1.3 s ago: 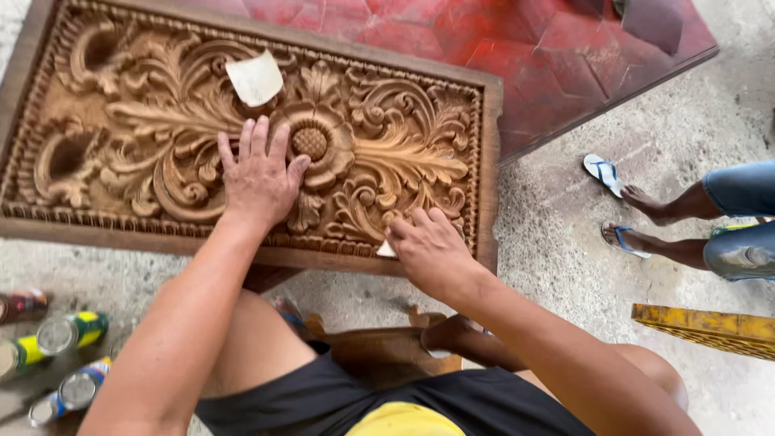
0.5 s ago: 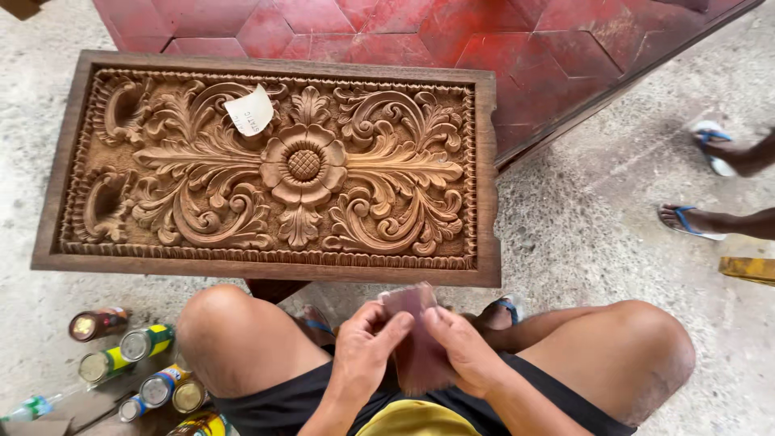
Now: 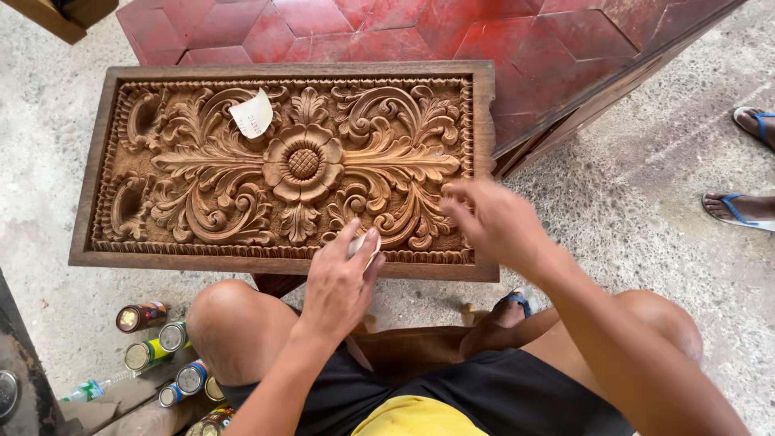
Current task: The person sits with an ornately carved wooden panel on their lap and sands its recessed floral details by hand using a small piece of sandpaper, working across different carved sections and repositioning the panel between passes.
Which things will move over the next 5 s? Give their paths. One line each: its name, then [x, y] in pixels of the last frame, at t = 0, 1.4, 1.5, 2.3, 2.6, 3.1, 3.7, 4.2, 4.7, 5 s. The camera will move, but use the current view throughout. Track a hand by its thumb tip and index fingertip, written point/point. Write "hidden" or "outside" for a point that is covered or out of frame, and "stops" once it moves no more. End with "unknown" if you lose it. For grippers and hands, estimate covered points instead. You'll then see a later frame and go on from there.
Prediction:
folded sandpaper piece, maroon with white backing: [366, 247] [386, 247] [393, 228] [398, 235] [403, 221] [405, 243] [407, 237] [405, 239] [404, 235] [403, 228]
left hand: [374, 259]/[370, 232] [370, 253]/[380, 222] [378, 246]/[386, 220] [382, 239]/[388, 215] [389, 230]/[393, 209] [389, 242]/[398, 217] [388, 244]/[395, 221] [382, 246]/[389, 225] [381, 242]/[392, 221] [386, 235]/[396, 216]
right hand: [448, 211]/[454, 193] [427, 170]/[445, 134] [428, 169]/[445, 135] [430, 173]/[446, 136] [434, 170]/[451, 135] [433, 177]/[451, 140] [433, 174]/[452, 142] stops

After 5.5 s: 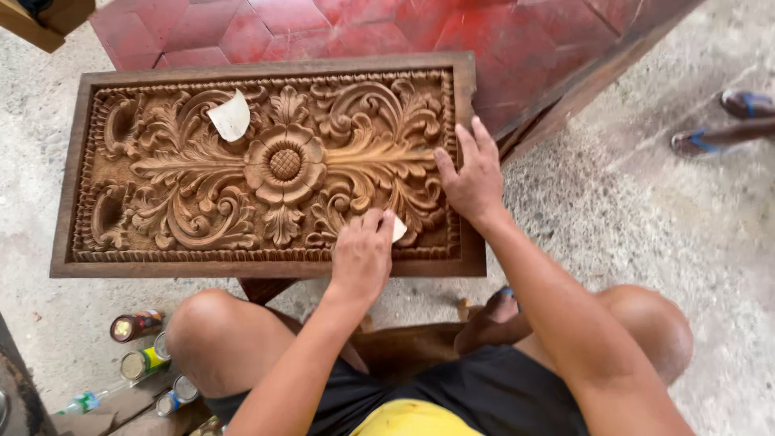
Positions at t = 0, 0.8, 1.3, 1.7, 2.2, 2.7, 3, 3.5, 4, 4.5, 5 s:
folded sandpaper piece, maroon with white backing: [397, 229] [396, 217] [212, 243] [380, 251] [380, 255] [374, 259] [380, 259] [369, 263] [370, 242] [366, 240] [366, 235]
left hand: [389, 236]/[389, 212] [380, 229]/[383, 217] [224, 230]/[211, 214] [376, 263]/[380, 244] [378, 260]/[383, 233] [374, 262]/[374, 245] [374, 263]/[376, 240] [368, 264]/[371, 251] [376, 247]/[371, 232] [374, 242]/[368, 231] [378, 232]/[371, 221]
right hand: [433, 147]/[461, 116] [440, 143]/[486, 115] [465, 212]/[464, 220] [459, 185]/[481, 148] [411, 188]/[427, 153] [411, 190]/[428, 155] [412, 187]/[428, 151] [411, 189]/[427, 153] [409, 190]/[425, 155] stops

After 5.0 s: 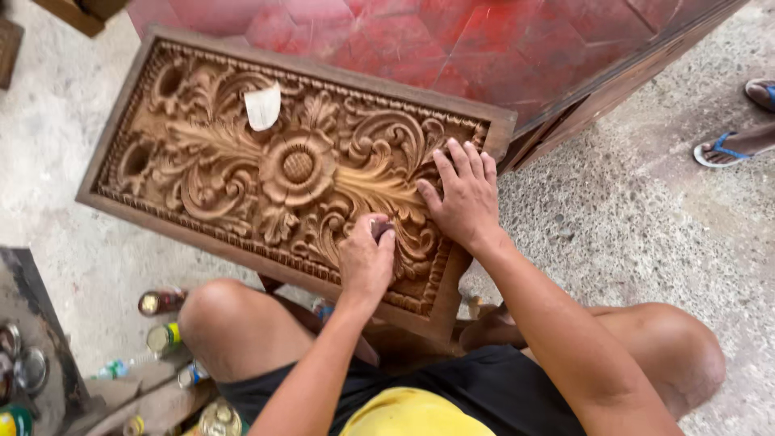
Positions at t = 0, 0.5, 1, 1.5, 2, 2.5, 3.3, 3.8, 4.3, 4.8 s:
carved wooden panel: [295, 167] [295, 167] [295, 167] [295, 167] [293, 168] [289, 170] [291, 167] [263, 176] stops
folded sandpaper piece, maroon with white backing: [380, 229] [382, 239] [386, 229] [390, 220] [394, 238] [398, 257] [410, 233] [406, 216] [431, 236] [398, 254]
left hand: [391, 227]/[385, 215] [384, 243]/[385, 229] [386, 237]/[386, 227] [392, 225]/[388, 214] [372, 245]/[375, 242] [390, 260]/[389, 244] [399, 249]/[399, 242] [394, 200]/[371, 168] [329, 232]/[298, 217] [329, 233]/[303, 218]
right hand: [420, 183]/[440, 149] [423, 185]/[443, 151] [424, 184]/[443, 150] [422, 183]/[442, 148] [428, 183]/[448, 149] [433, 185]/[452, 151] [436, 181]/[454, 148] [401, 226]/[391, 196] [427, 252]/[416, 230] [412, 253]/[385, 259]

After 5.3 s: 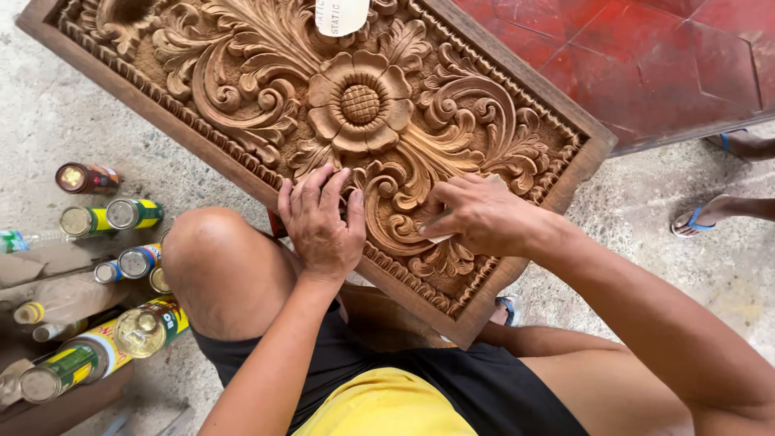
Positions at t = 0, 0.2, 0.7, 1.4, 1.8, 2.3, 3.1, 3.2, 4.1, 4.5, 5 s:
folded sandpaper piece, maroon with white backing: [436, 234] [436, 231] [436, 228] [487, 186] [494, 181] [484, 182] [438, 239] [437, 240] [432, 246] [436, 241] [437, 240]
left hand: [358, 193]/[344, 171] [359, 194]/[345, 172] [360, 189]/[349, 170] [358, 189]/[346, 168] [347, 193]/[327, 168] [347, 195]/[334, 172] [349, 191]/[339, 169] stops
right hand: [435, 235]/[412, 243] [436, 234]/[414, 238] [442, 237]/[407, 225] [437, 227]/[413, 232] [435, 232]/[401, 236] [432, 233]/[411, 239] [458, 234]/[424, 228] [449, 243]/[418, 227] [442, 242]/[415, 225] [446, 239]/[420, 223] [451, 239]/[422, 231]

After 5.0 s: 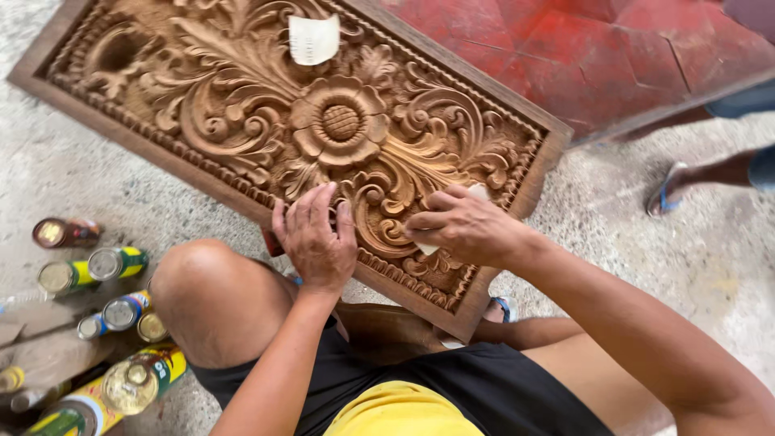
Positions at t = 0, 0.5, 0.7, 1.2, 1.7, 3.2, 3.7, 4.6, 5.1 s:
carved wooden panel: [305, 114] [306, 113] [315, 113] [320, 114] [332, 121] stops
folded sandpaper piece, maroon with white backing: [427, 245] [418, 247] [411, 244] [477, 179] [405, 208] [396, 239] [394, 246] [414, 236] [403, 243]
left hand: [345, 204]/[331, 185] [342, 205]/[332, 186] [342, 203]/[329, 186] [343, 204]/[333, 189] [420, 194]/[422, 179] [375, 251]/[389, 234] [387, 245]/[402, 230] [404, 244]/[413, 224] [404, 241]/[409, 227]
right hand: [441, 242]/[412, 238] [429, 236]/[408, 238] [423, 245]/[401, 242] [432, 227]/[420, 231] [430, 209]/[427, 214] [472, 182]/[495, 157] [474, 179]/[497, 155] stops

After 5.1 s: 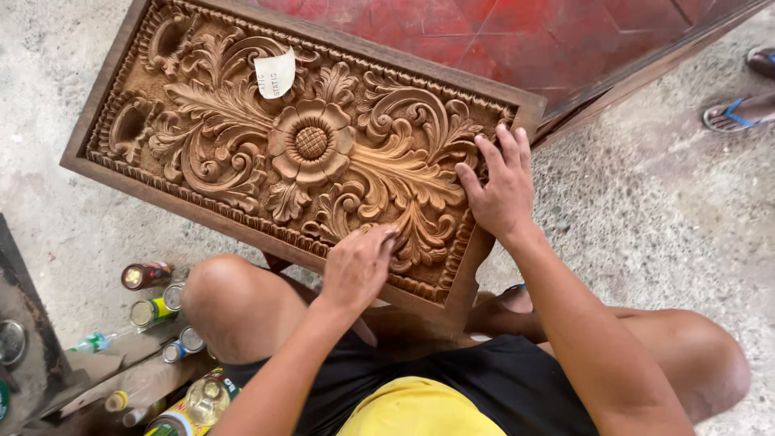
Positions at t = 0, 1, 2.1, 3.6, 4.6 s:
folded sandpaper piece, maroon with white backing: [394, 241] [402, 228] [339, 225] [383, 241] [371, 251]
left hand: [394, 239]/[397, 226] [393, 237]/[400, 223] [362, 223]/[358, 204] [258, 177]/[218, 172] [259, 178]/[225, 172]
right hand: [460, 166]/[482, 137] [462, 166]/[485, 136] [430, 177]/[440, 159] [407, 244]/[382, 223] [392, 259]/[373, 238]

